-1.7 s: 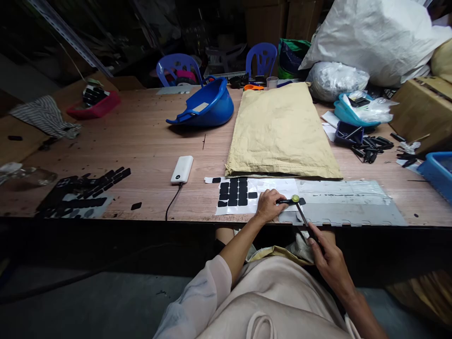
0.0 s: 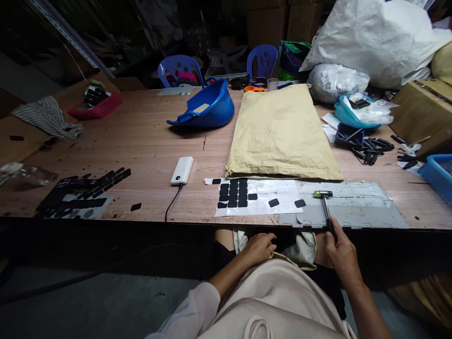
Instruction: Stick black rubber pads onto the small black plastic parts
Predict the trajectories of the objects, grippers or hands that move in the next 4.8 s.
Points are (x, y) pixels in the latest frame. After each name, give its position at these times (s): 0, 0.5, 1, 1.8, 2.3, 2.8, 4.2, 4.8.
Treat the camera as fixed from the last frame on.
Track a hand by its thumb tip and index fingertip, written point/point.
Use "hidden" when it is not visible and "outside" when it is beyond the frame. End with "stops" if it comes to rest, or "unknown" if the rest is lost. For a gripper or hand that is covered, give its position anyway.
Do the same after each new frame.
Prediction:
small mallet with yellow-green head: (326, 209) (325, 210) (325, 211) (325, 215) (301, 220) (304, 221) (330, 209) (330, 209)
slim black plastic part: hidden (287, 176) (285, 177) (288, 206) (285, 205) (287, 204) hidden hidden
left hand: (275, 247)/(278, 241) (282, 181)/(283, 176) (283, 182)/(281, 178) (287, 209)/(285, 204) (287, 209)/(285, 204) (287, 209)/(286, 205) (276, 246)/(278, 239) (259, 178)/(261, 175)
right hand: (327, 233)/(328, 215) (327, 232)/(328, 216) (327, 232)/(327, 216) (323, 239)/(325, 220) (307, 245)/(303, 224) (310, 243)/(308, 225) (330, 230)/(332, 214) (329, 230)/(331, 215)

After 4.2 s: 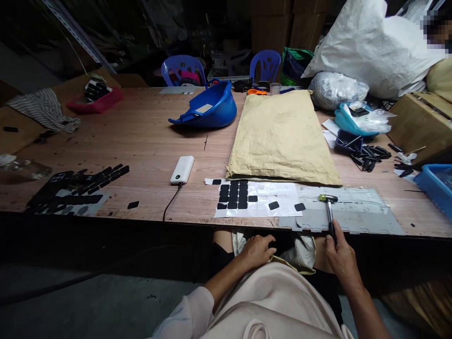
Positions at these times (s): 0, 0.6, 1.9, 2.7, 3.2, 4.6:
small mallet with yellow-green head: (330, 214) (330, 213) (329, 214) (347, 225) (302, 220) (340, 214)
slim black plastic part: hidden hidden hidden (285, 206) (285, 205) (287, 223)
left hand: (274, 249)/(276, 242) (259, 180)/(261, 177) (279, 173)/(276, 173) (285, 209)/(285, 204) (285, 209)/(284, 204) (289, 227)/(289, 224)
right hand: (329, 234)/(331, 219) (328, 235)/(330, 219) (328, 235)/(331, 220) (335, 249)/(343, 229) (307, 244)/(304, 226) (337, 233)/(343, 221)

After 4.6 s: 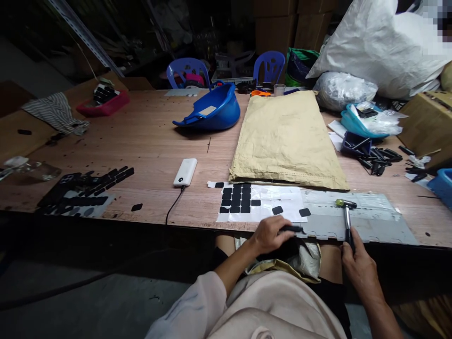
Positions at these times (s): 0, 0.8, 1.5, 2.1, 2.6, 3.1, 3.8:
small mallet with yellow-green head: (347, 220) (347, 220) (347, 221) (346, 222) (348, 222) (324, 228) (311, 226)
slim black plastic part: hidden hidden hidden (272, 189) (293, 211) stops
left hand: (293, 234)/(293, 230) (268, 187)/(273, 188) (279, 176)/(277, 177) (274, 193)/(272, 193) (291, 215)/(290, 210) stops
right hand: (345, 241)/(350, 228) (345, 241)/(350, 227) (344, 242)/(349, 228) (344, 242)/(349, 227) (343, 241)/(349, 226) (319, 245)/(319, 226) (313, 243)/(310, 224)

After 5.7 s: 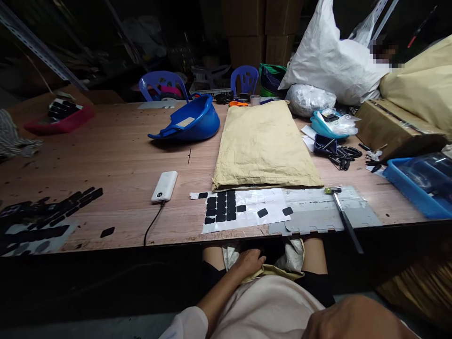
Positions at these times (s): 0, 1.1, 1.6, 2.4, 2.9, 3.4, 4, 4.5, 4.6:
small mallet with yellow-green head: (343, 215) (343, 215) (343, 215) (339, 206) (339, 207) (340, 204) (305, 218) (287, 217) (283, 220)
left hand: (264, 258)/(260, 260) (265, 259)/(263, 259) (266, 262)/(267, 259) (254, 185)/(255, 180) (256, 182)/(253, 182) (266, 210)/(264, 208) (274, 214)/(273, 209) stops

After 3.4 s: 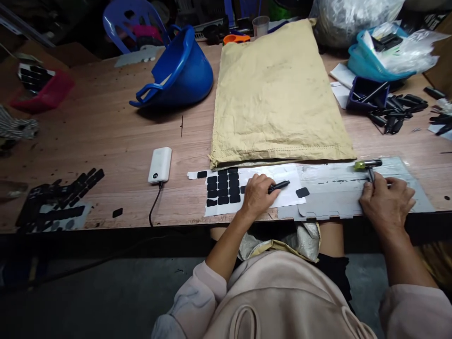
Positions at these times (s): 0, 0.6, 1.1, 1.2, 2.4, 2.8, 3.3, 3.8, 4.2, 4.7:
small mallet with yellow-green head: (373, 181) (324, 201) (301, 200) (295, 202) (363, 180) stops
slim black plastic part: (279, 186) (282, 189) (284, 188) (280, 187) (282, 189) (286, 233) hidden hidden hidden hidden
left hand: (276, 189)/(274, 187) (285, 192)/(284, 188) (285, 192)/(285, 187) (285, 191)/(284, 187) (285, 192)/(283, 188) (286, 237)/(289, 233) (286, 218)/(290, 223) (267, 157)/(277, 146) (278, 153)/(280, 150) (282, 170)/(281, 167)
right hand: (364, 183)/(371, 175) (323, 208)/(321, 190) (298, 209)/(293, 189) (295, 210)/(289, 190) (358, 180)/(359, 167) stops

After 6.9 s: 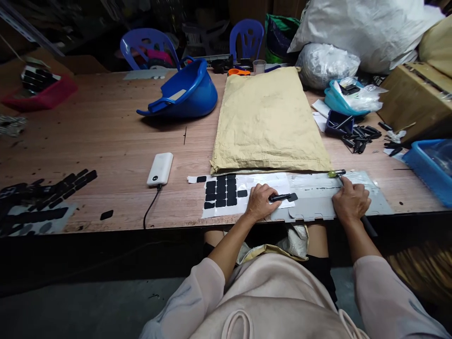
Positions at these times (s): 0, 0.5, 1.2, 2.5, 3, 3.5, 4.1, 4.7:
small mallet with yellow-green head: (347, 193) (347, 194) (347, 192) (346, 195) (345, 194) (346, 194) (312, 204) (296, 206)
slim black plastic part: (281, 198) (283, 239) hidden hidden hidden hidden hidden hidden
slim black plastic part: hidden hidden hidden hidden (265, 186) (268, 188) (280, 199) (280, 199)
left hand: (279, 201)/(277, 196) (280, 241)/(280, 238) (258, 179)/(259, 179) unknown
right hand: (342, 186)/(342, 178) (341, 186)/(342, 178) (341, 186)/(342, 178) (340, 189)/(342, 180) (339, 189)/(342, 179) (339, 186)/(341, 178) (314, 204)/(308, 196) (297, 210)/(290, 195)

